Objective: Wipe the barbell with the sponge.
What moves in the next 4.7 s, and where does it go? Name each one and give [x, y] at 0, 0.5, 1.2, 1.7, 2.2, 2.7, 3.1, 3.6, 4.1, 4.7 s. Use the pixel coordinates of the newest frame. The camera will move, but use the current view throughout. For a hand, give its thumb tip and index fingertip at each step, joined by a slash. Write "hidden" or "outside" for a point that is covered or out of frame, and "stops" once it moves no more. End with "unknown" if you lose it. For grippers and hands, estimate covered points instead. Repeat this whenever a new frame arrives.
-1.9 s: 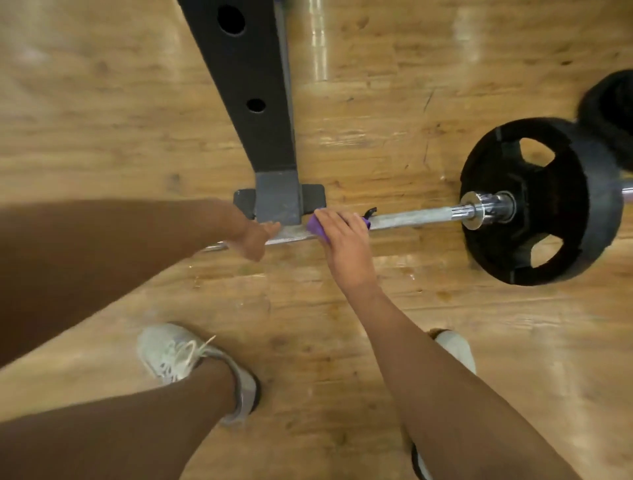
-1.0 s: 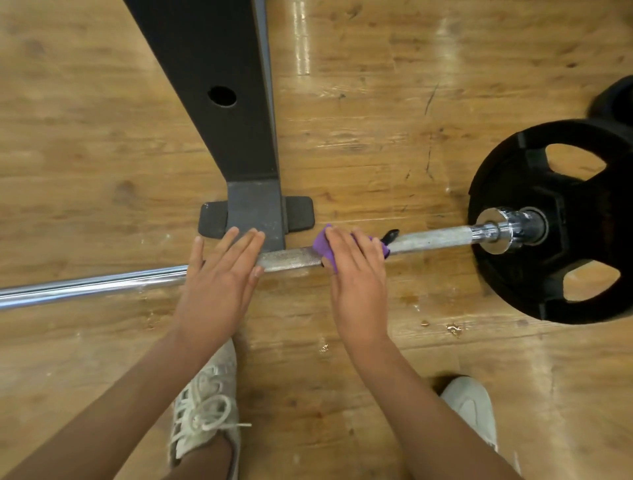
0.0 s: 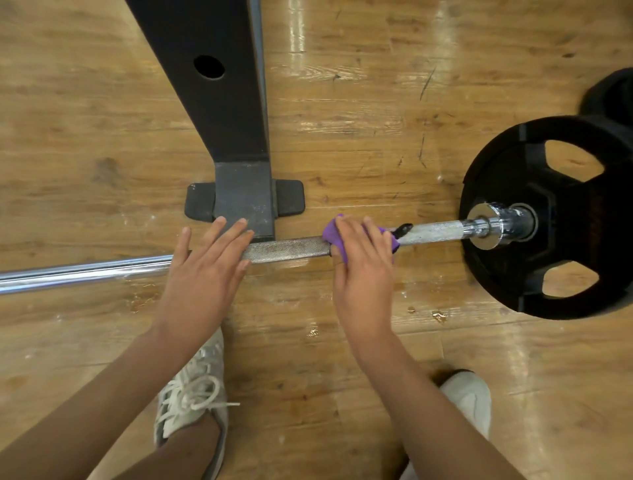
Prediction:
purple sponge: [335, 234] [354, 243] [363, 262] [370, 263] [364, 282] [346, 310] [351, 334] [347, 354] [375, 347] [359, 350]
steel barbell with black weight plate: [487, 226] [493, 239] [497, 256] [498, 263] [506, 278] [528, 311] [532, 330] [534, 347] [535, 354] [532, 345]
left hand: [244, 260]/[246, 234] [247, 275]/[250, 251] [291, 291]/[295, 256] [291, 298]/[300, 264] [280, 318]/[304, 279] [292, 358]/[308, 311] [294, 375]/[311, 331] [295, 380]/[312, 340] [280, 403]/[316, 360] [279, 386]/[315, 353]
right hand: [339, 248]/[341, 218] [357, 251]/[358, 229] [368, 270]/[368, 246] [370, 270]/[368, 254] [368, 296]/[369, 267] [350, 321]/[354, 299] [366, 350]/[362, 318] [367, 377]/[356, 336] [380, 368]/[380, 338] [380, 370]/[368, 334]

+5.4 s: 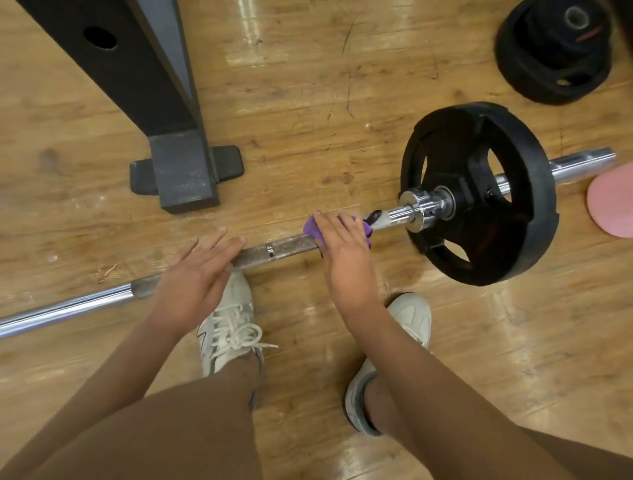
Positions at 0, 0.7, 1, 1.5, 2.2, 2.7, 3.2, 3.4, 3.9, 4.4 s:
purple sponge: [315, 228] [315, 203] [314, 192] [323, 182] [349, 166] [343, 167] [341, 168] [344, 168] [349, 185] [351, 211]
steel barbell with black weight plate: [417, 211] [408, 184] [406, 175] [405, 167] [406, 158] [405, 158] [406, 159] [408, 161] [411, 178] [422, 203]
left hand: [226, 265]/[239, 238] [265, 228]/[265, 203] [261, 215]/[262, 194] [259, 205]/[258, 190] [256, 199]/[256, 183] [288, 196]/[289, 174] [304, 200]/[303, 166] [307, 204]/[305, 166] [315, 234]/[311, 192] [316, 266]/[320, 222]
right hand: [328, 242]/[322, 215] [326, 216]/[320, 189] [324, 203]/[324, 177] [335, 199]/[330, 169] [352, 177]/[356, 153] [351, 182]/[351, 153] [357, 184]/[351, 155] [351, 179]/[350, 156] [360, 192]/[355, 168] [362, 219]/[355, 196]

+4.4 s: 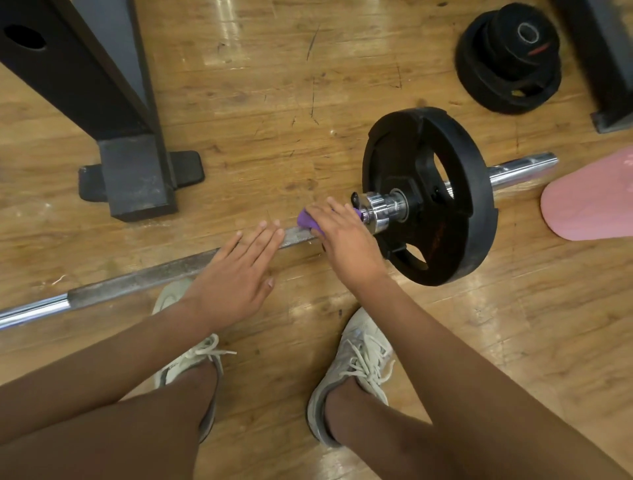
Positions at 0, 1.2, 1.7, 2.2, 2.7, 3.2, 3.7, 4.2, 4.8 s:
purple sponge: [308, 220] [301, 250] [370, 188] [366, 192] [360, 201] [331, 214] [373, 184] [550, 132] [478, 184]
steel barbell with black weight plate: [376, 212] [381, 238] [424, 205] [413, 200] [412, 202] [388, 207] [374, 219] [418, 209] [408, 210]
left hand: [271, 276]/[276, 231] [265, 319]/[282, 267] [261, 301]/[275, 245] [267, 293]/[273, 236] [265, 296]/[273, 237] [277, 287]/[277, 234] [322, 240]/[332, 198] [403, 200]/[407, 164] [396, 221]/[386, 194]
right hand: [318, 228]/[311, 205] [311, 258]/[306, 237] [374, 215]/[381, 178] [367, 208]/[381, 178] [364, 218]/[374, 186] [346, 225]/[331, 192] [399, 214]/[379, 168] [561, 165]/[570, 113] [443, 207]/[442, 179]

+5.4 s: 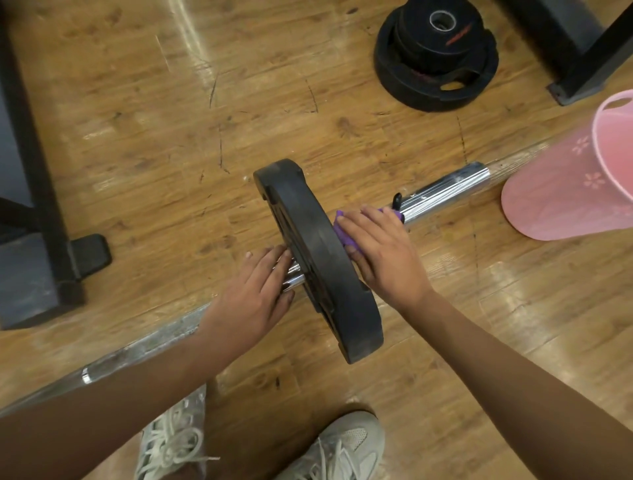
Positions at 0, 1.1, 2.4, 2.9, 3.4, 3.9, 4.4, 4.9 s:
purple sponge: [346, 228] [364, 228] [386, 276] [398, 297] [410, 292] [413, 296] [406, 293] [391, 252]
steel barbell with black weight plate: [312, 265] [317, 273] [318, 313] [327, 337] [335, 353] [339, 361] [336, 352] [316, 314]
left hand: [290, 287]/[283, 251] [295, 300]/[288, 265] [298, 350]/[277, 297] [303, 379]/[290, 322] [316, 416]/[302, 348] [316, 431]/[311, 361] [313, 424]/[305, 350] [304, 373]/[279, 304]
right hand: [350, 241]/[342, 215] [369, 236]/[364, 214] [376, 288]/[366, 260] [392, 299]/[383, 276] [412, 297]/[406, 283] [414, 302]/[407, 291] [406, 301]/[397, 286] [389, 258]/[382, 246]

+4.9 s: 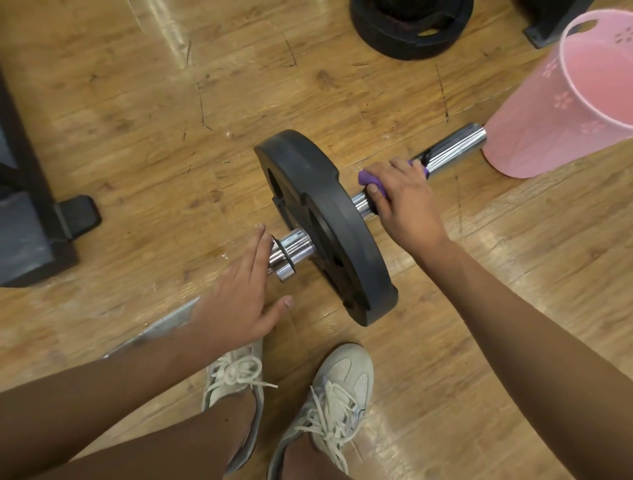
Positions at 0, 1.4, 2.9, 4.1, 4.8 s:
purple sponge: [372, 180] [354, 137] [387, 156] [439, 179] [441, 201]
steel barbell with black weight plate: [303, 242] [278, 204] [298, 234] [326, 277] [335, 292]
left hand: [294, 293]/[266, 230] [266, 224]/[238, 195] [280, 263]/[255, 227] [302, 347]/[299, 288] [309, 366]/[310, 308]
right hand: [370, 185]/[363, 176] [357, 141]/[351, 127] [387, 153]/[379, 154] [440, 181]/[430, 176] [443, 202]/[433, 199]

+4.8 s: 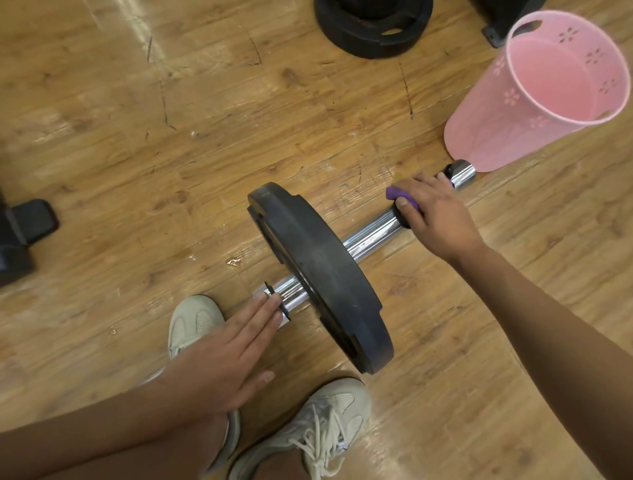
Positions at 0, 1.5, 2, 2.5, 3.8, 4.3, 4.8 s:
purple sponge: [401, 196] [323, 150] [331, 123] [331, 91] [318, 91] [330, 95] [352, 101]
steel barbell with black weight plate: [300, 288] [250, 219] [237, 204] [224, 189] [218, 185] [264, 153] [288, 155]
left hand: [274, 364]/[274, 305] [243, 258]/[208, 209] [225, 231]/[194, 194] [210, 207]/[182, 177] [184, 67]/[142, 15] [251, 105]/[222, 59] [286, 143]/[264, 104]
right hand: [402, 197]/[394, 194] [328, 150]/[322, 139] [333, 126]/[328, 109] [331, 90]/[329, 80] [318, 91]/[311, 79] [333, 93]/[325, 82] [353, 98]/[346, 85]

